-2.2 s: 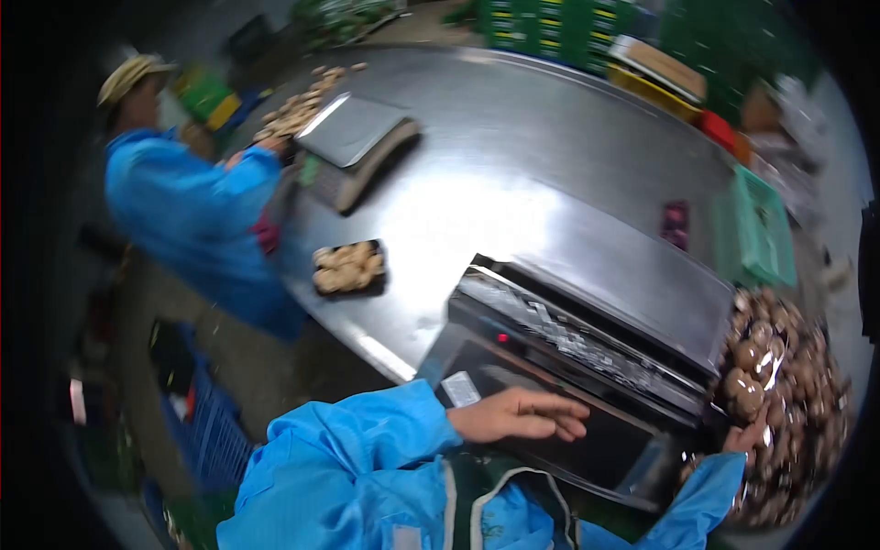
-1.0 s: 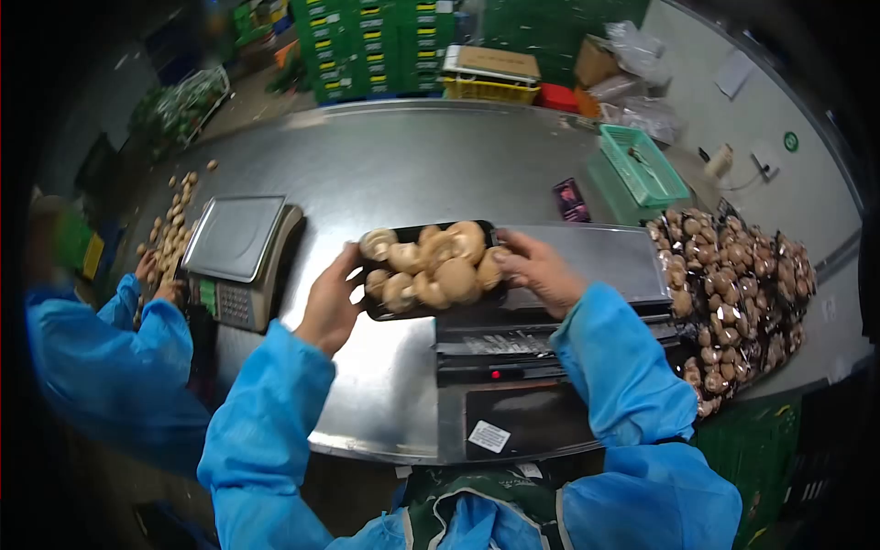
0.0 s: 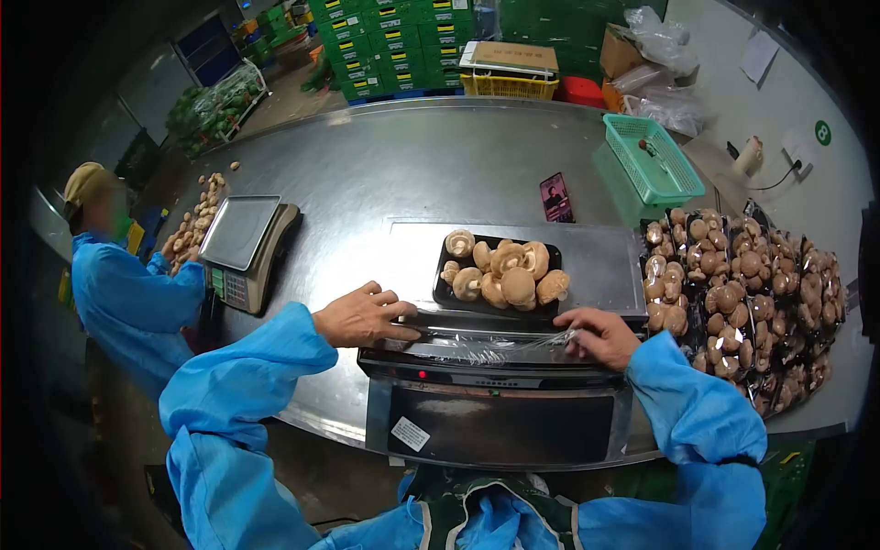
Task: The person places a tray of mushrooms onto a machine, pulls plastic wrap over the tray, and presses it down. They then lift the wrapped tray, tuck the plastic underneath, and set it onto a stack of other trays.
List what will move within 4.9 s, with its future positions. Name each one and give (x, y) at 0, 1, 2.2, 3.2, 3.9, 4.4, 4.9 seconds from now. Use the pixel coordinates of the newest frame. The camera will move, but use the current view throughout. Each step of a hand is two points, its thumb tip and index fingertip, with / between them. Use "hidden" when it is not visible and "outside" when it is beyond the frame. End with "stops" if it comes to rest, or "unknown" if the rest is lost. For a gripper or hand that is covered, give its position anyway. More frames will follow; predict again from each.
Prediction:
black tray of mushrooms: (500, 272) (498, 276) (511, 465) (476, 526) (660, 416) stops
sheet of clear plastic wrap: (495, 348) (507, 292) (494, 460) (463, 523) (661, 416) hidden hidden
left hand: (387, 334)/(421, 336) (448, 246)/(462, 230) (429, 424)/(424, 431) (471, 533)/(498, 524) (520, 484)/(548, 460) (266, 351)/(274, 337) (281, 403)/(285, 396)
right hand: (572, 339)/(568, 336) (564, 269)/(555, 245) (603, 464)/(591, 478) (509, 548)/(485, 498) (684, 440)/(679, 430) (672, 398)/(689, 391) (315, 313)/(326, 301)

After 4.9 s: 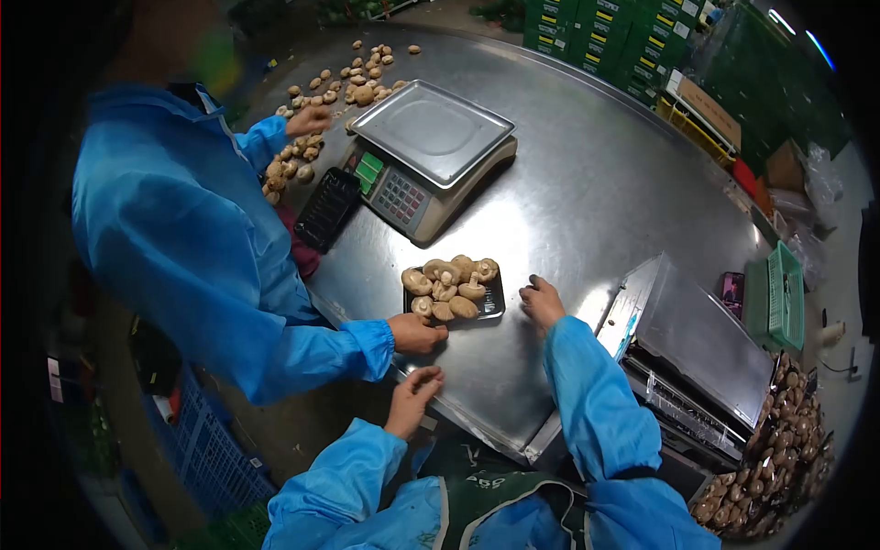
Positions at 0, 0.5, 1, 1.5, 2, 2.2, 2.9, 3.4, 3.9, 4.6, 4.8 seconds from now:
black tray of mushrooms: (452, 290) (448, 296) (632, 305) (721, 361) (730, 365) (730, 365) (701, 348) (652, 474) (639, 467) (618, 488) (614, 502)
sheet of clear plastic wrap: hidden hidden hidden (677, 414) (681, 412) (704, 408) (703, 341) (640, 470) (629, 461) (613, 480) (608, 494)
left hand: (440, 385)/(442, 374) (400, 271)/(404, 270) (578, 248)/(592, 254) (717, 320)/(703, 319) (656, 388)/(669, 391) (690, 390)/(693, 389) (694, 305)/(715, 295) (640, 435)/(641, 440) (611, 441)/(607, 447) (637, 448)/(631, 447) (625, 465)/(620, 464)
right hand: (522, 291)/(529, 278) (494, 306)/(492, 286) (670, 337)/(672, 310) (738, 396)/(743, 379) (733, 428)/(730, 427) (753, 432)/(750, 434) (747, 353)/(754, 329) (698, 475)/(688, 471) (686, 474)/(678, 478) (638, 509)/(635, 504) (634, 505)/(632, 497)

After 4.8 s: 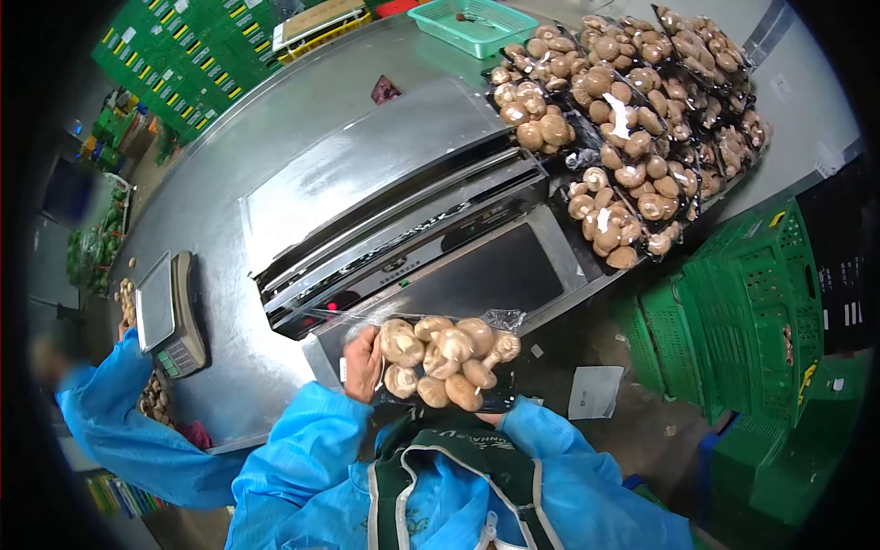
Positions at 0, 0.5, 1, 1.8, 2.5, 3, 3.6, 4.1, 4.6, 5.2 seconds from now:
black tray of mushrooms: (444, 363) (421, 472) (450, 493) (615, 196) (516, 192) hidden hidden hidden hidden hidden
sheet of clear plastic wrap: (447, 357) (436, 465) (461, 489) (613, 199) hidden hidden hidden hidden hidden hidden
stack of empty black trays: hidden hidden hidden hidden hidden hidden hidden (147, 483) (146, 448) (143, 448)
left hand: (382, 337)/(382, 340) (346, 421)/(344, 424) (434, 488)/(487, 454) (610, 267)/(612, 261) (285, 372)/(298, 359) (251, 460)/(257, 447) (280, 546)/(280, 537) outside (164, 512)/(164, 507) (138, 452)/(140, 446)
right hand: (463, 346)/(447, 344) (437, 471)/(415, 474) (407, 528)/(323, 462) (657, 196)/(648, 187) (483, 157)/(502, 149) (236, 424)/(237, 427) (254, 536)/(256, 535) (171, 509)/(171, 504) (155, 457)/(151, 453) (151, 460)/(147, 455)

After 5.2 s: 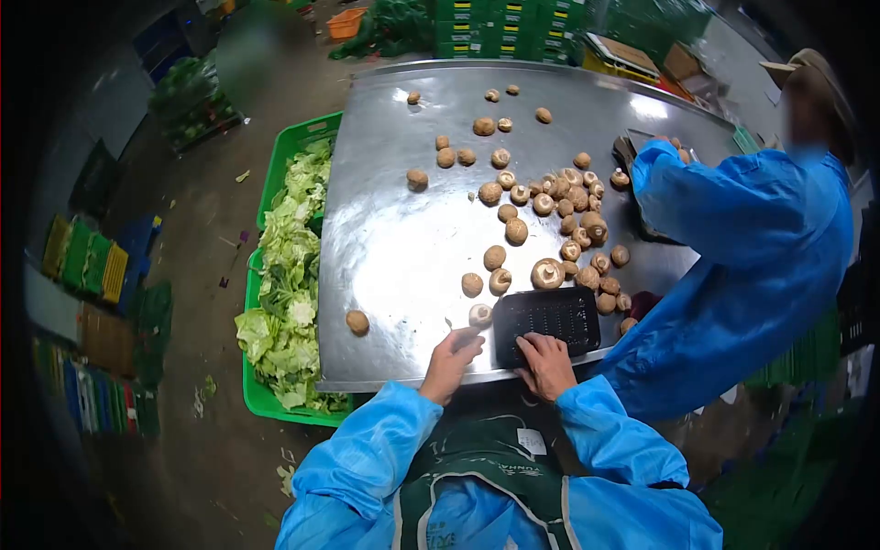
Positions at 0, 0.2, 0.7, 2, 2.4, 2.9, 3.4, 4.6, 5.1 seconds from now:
stack of empty black trays: (546, 326) (543, 324) (546, 316) (529, 304) (532, 296) (532, 296) (532, 296) hidden hidden
black plastic tray: hidden hidden hidden hidden (461, 251) (398, 252) (391, 249) (414, 297) (421, 324)
brown mushroom: (357, 322) (357, 322) (357, 322) (449, 264) (454, 263) stops
pale stemmed mushroom: (500, 158) (500, 158) (500, 158) (500, 158) (500, 158) (500, 158) (500, 158) (494, 147) (475, 196)
left hand: (480, 342)/(480, 332) (493, 329)/(494, 319) (494, 312)/(496, 308) (431, 271)/(431, 253) (426, 223)/(447, 231) (361, 227)/(404, 234) (358, 228)/(386, 236) (398, 272)/(390, 245) (424, 264)/(423, 255)
right hand: (524, 366)/(521, 351) (515, 370)/(513, 354) (502, 366)/(513, 345) (540, 350)/(546, 337) (463, 295)/(459, 277) (424, 290)/(416, 275) (412, 289)/(410, 283) (484, 160)/(501, 138) (481, 126)/(488, 111)

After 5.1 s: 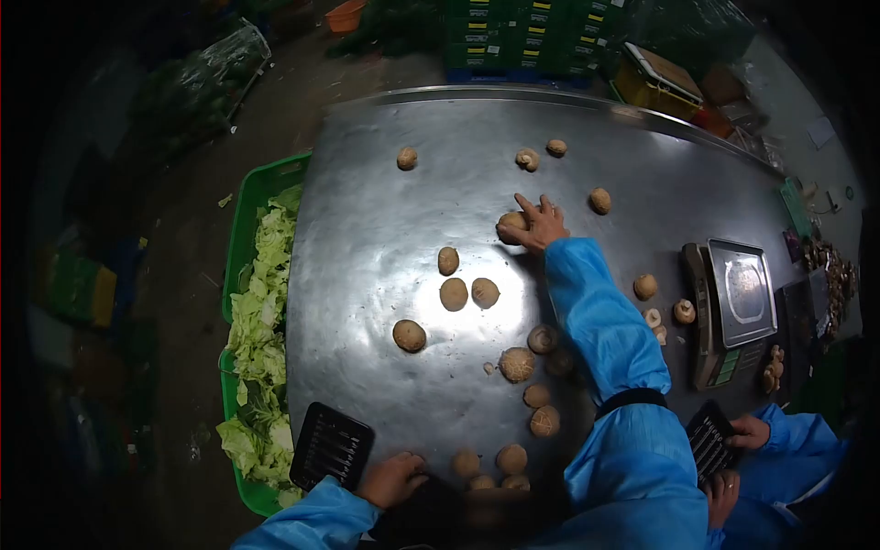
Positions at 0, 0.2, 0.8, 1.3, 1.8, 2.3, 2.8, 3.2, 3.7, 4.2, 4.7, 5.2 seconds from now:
black plastic tray: (419, 511) (400, 446) (368, 370) (394, 365) (394, 365) (394, 365) (394, 365) (394, 365) (394, 365) (399, 375) (406, 390) (606, 386)
large brown mushroom: (512, 227) (508, 227) (342, 359) hidden hidden hidden (383, 352) (383, 352) (383, 352) (383, 352) (400, 373) (612, 373)
pale stemmed mushroom: (496, 393) (481, 423) hidden hidden hidden hidden hidden hidden hidden hidden hidden hidden
brown mushroom: (408, 335) (408, 335) (408, 335) (430, 324) (409, 325) (380, 349) hidden hidden hidden hidden hidden hidden
three brown mushrooms: (462, 283) (462, 283) (462, 283) (447, 276) (457, 309) (399, 344) (407, 352) (407, 352) (407, 352) hidden hidden hidden
small brown mushroom: (407, 158) (407, 158) (407, 158) (407, 158) (407, 158) (407, 158) (407, 158) (414, 168) (388, 241) (360, 340) (380, 348) (604, 345)
small stemmed mushroom: (527, 159) (527, 159) (527, 159) (527, 159) (527, 159) (527, 159) (527, 159) (512, 150) (507, 188) (376, 326) hidden hidden
small brown mushroom: (555, 147) (555, 147) (555, 147) (555, 147) (555, 147) (555, 147) (555, 147) (547, 148) stops
left hand: (422, 476)/(420, 461) (374, 402)/(369, 395) (322, 330)/(320, 327) (432, 338)/(419, 293) (395, 335)/(391, 320) (380, 392)/(364, 348) (372, 227)/(361, 190) (421, 174)/(425, 154) (378, 356)/(374, 318) (338, 337)/(340, 325) (378, 363)/(369, 345) (606, 357)/(588, 328)
right hand: (511, 233)/(523, 201) (497, 236)/(513, 215) (333, 370)/(340, 330) (431, 294)/(430, 260) (437, 287)/(442, 277) (379, 380)/(379, 350) (583, 186)/(590, 175) (503, 154)/(524, 143) (505, 183)/(507, 179) (377, 335)/(375, 308) (398, 348)/(416, 315) (638, 347)/(648, 320)

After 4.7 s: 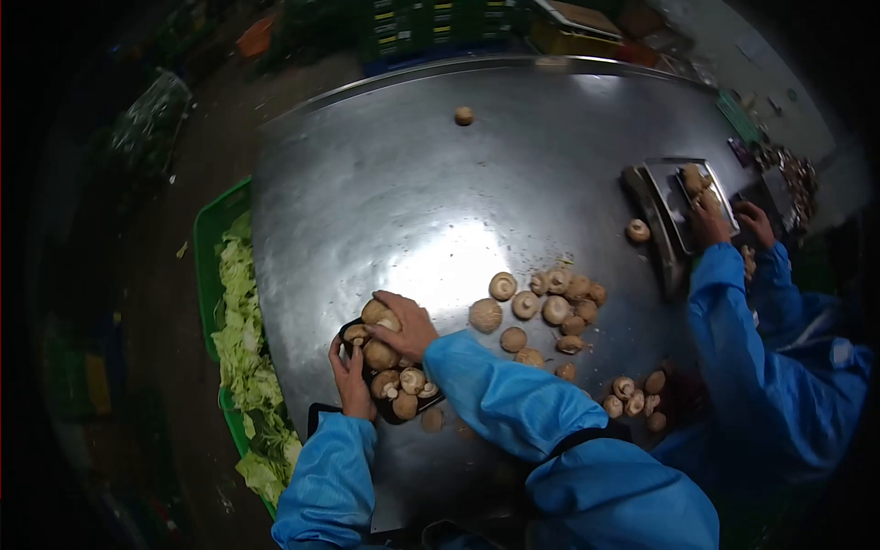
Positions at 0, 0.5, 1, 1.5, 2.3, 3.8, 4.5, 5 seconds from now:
black plastic tray: (390, 368) (575, 313) (630, 323) (637, 326) stops
brown mushroom: (432, 419) (432, 419) (432, 419) (432, 419) (467, 414) (467, 427) stops
large brown mushroom: (381, 353) (576, 300) (632, 316) (631, 317) (631, 317) hidden hidden hidden
small brown mushroom: (355, 334) (559, 274) (622, 292) (617, 296) (617, 296) hidden hidden hidden
handful of brown mushrooms: (557, 291) (557, 291) (557, 291) (557, 291) (557, 291) (550, 294) (538, 290) (420, 387)
left hand: (356, 347)/(344, 334) (563, 284)/(540, 263) (627, 297)/(604, 274) (523, 328)/(525, 314) (461, 456)/(460, 427) (456, 397)/(438, 347) (525, 315)/(535, 268) (421, 417)/(402, 373)
right hand: (370, 328)/(379, 294) (590, 266)/(595, 241) (647, 289)/(649, 279) (641, 399)/(641, 392) (553, 518)/(561, 512) (545, 329)/(567, 272) (544, 314)/(547, 268) (427, 414)/(429, 358)

